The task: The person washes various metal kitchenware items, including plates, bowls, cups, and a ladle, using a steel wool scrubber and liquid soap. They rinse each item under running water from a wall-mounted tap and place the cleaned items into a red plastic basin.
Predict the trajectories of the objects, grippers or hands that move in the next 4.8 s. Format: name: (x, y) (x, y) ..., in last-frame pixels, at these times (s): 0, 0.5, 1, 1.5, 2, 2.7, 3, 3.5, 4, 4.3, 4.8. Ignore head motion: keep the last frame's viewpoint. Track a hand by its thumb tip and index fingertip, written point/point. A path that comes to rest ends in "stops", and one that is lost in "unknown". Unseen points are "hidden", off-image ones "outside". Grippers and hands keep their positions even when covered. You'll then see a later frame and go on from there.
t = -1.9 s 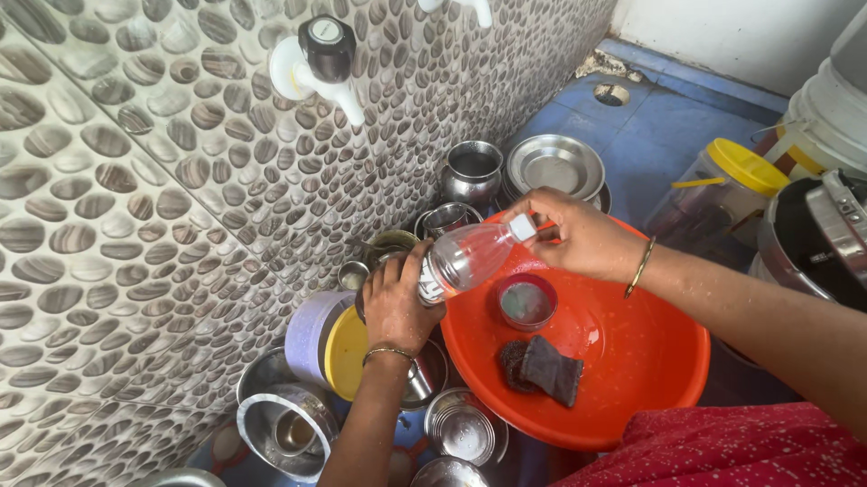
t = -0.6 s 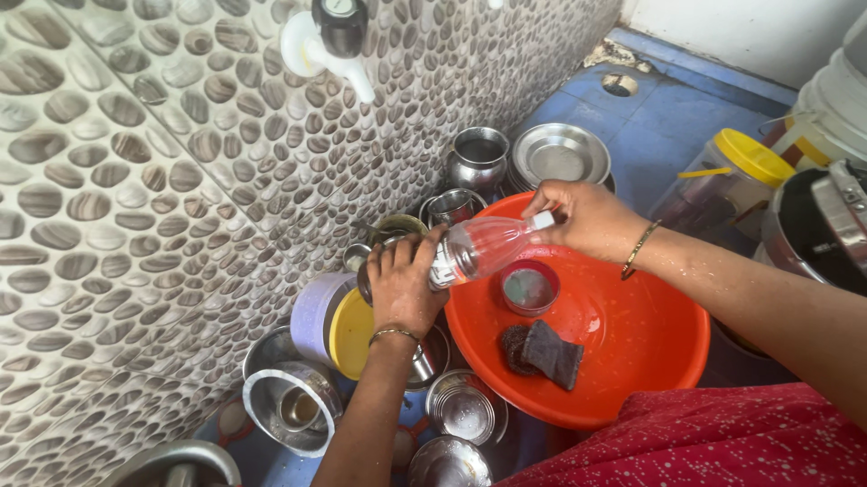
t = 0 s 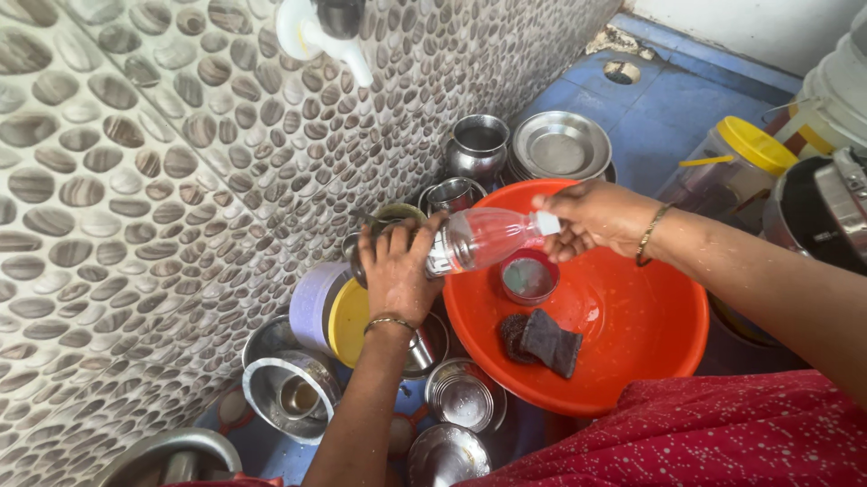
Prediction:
clear plastic bottle of brown liquid soap: (440, 246) (446, 243) (494, 149) (543, 136) (558, 131) (562, 139) (561, 137) (571, 136) (568, 135) stops
white bottle cap: (547, 223) (568, 204) (575, 247) (582, 290) (589, 335) stops
left hand: (443, 279)/(439, 214) (432, 268)/(451, 212) (503, 187)/(551, 160) (535, 179)/(581, 148) (576, 187)/(536, 140) (572, 192)/(543, 145) (574, 190)/(540, 140) (585, 186)/(554, 139) (586, 189)/(556, 145) stops
right hand: (540, 206)/(538, 221) (564, 226)/(541, 210) (528, 239)/(540, 168) (533, 215)/(536, 187) (546, 205)/(545, 172) (544, 208)/(547, 175) (548, 205)/(553, 170) (562, 201)/(570, 164) (564, 202)/(577, 166) stops

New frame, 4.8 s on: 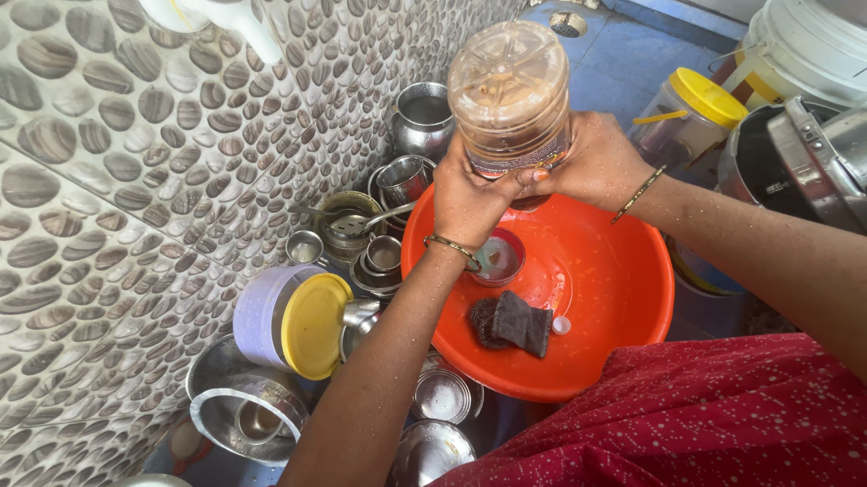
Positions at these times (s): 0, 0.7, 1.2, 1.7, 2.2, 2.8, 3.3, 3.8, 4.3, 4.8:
clear plastic bottle of brown liquid soap: (512, 108) (511, 109) (537, 113) (559, 121) (551, 129) (542, 139) (476, 182) (458, 129) (382, 145) (340, 186)
white bottle cap: (561, 325) (561, 325) (561, 325) (561, 325) (561, 325) (561, 325) (561, 325) (531, 257) (487, 159) hidden
left hand: (541, 172)/(502, 125) (541, 174)/(500, 125) (562, 179)/(520, 128) (583, 176)/(548, 133) (575, 181)/(547, 152) (567, 190)/(539, 160) (490, 186)/(468, 177) (422, 135)/(452, 129) (347, 146)/(384, 124) (301, 191)/(345, 163)
right hand: (521, 185)/(531, 144) (520, 192)/(529, 149) (537, 207)/(528, 162) (575, 199)/(575, 148) (573, 202)/(578, 150) (567, 211)/(577, 150) (619, 191)/(615, 177) (564, 329)/(563, 314) (507, 176)/(509, 157) (403, 109)/(375, 62)

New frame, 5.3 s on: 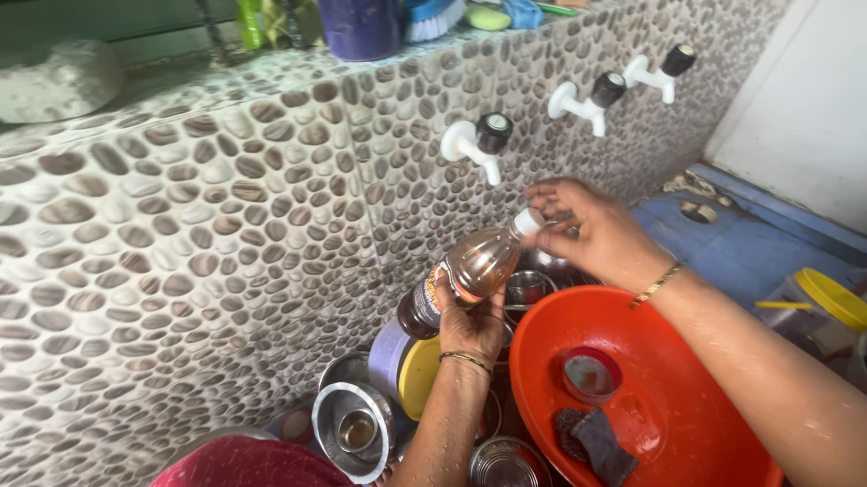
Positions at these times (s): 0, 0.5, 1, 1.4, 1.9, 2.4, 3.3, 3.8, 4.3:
clear plastic bottle of brown liquid soap: (461, 277) (449, 277) (446, 277) (441, 273) (431, 243) (364, 91) (231, 47) hidden hidden
white bottle cap: (530, 221) (525, 241) (536, 253) (523, 244) (503, 193) outside hidden hidden hidden
left hand: (440, 273)/(469, 267) (434, 269)/(458, 270) (436, 267)/(452, 268) (430, 263)/(449, 262) (407, 241)/(436, 230) (372, 171)/(375, 177) (213, 48)/(169, 18) (458, 201)/(442, 167) (541, 375)/(515, 343)
right hand: (530, 230)/(529, 200) (532, 249)/(527, 227) (537, 225)/(559, 259) (544, 235)/(545, 233) (537, 212)/(520, 203) (344, 109)/(385, 9) (234, 22)/(255, 35) (562, 265)/(566, 264) (653, 407)/(632, 384)

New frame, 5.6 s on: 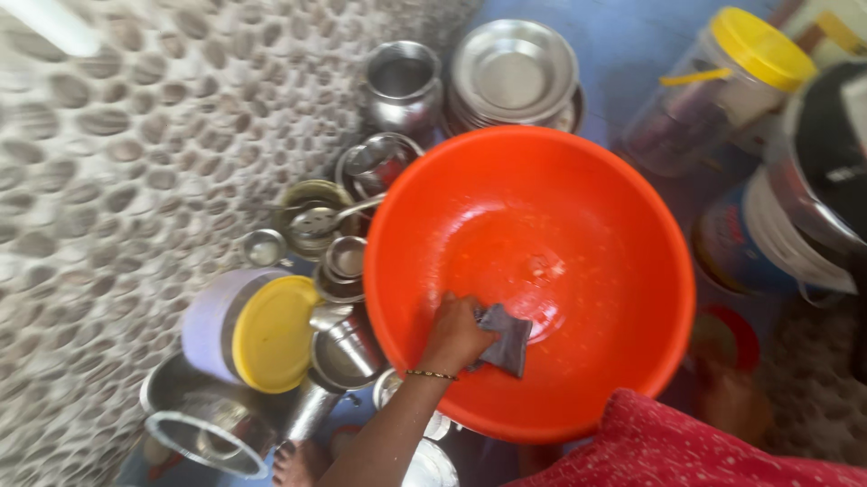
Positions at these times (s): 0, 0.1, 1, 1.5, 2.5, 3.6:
dark scrub pad and steel wool: (499, 338) (486, 303) (197, 191) (251, 177) (257, 193) (266, 168)
left hand: (495, 332)/(481, 306) (482, 312)/(466, 288) (195, 180)/(197, 168) (249, 169)/(238, 163) (239, 178)/(242, 161) (248, 168)/(260, 173)
right hand: (693, 371)/(694, 367) (678, 364)/(681, 359) outside outside (253, 163)/(252, 132) (263, 162)/(294, 147)

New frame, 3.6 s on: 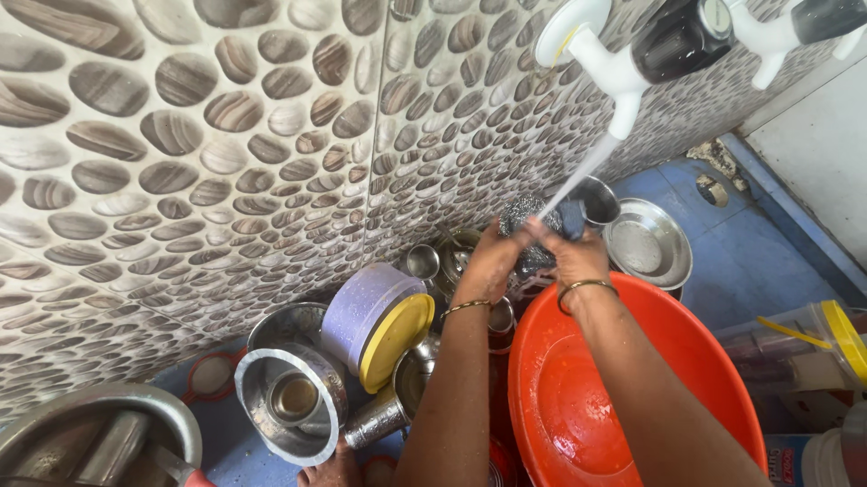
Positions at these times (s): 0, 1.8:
dark scrub pad and steel wool: (538, 225) (527, 243)
left hand: (524, 217)/(494, 216) (526, 243)/(520, 224)
right hand: (542, 221)/(553, 221) (673, 109)/(665, 134)

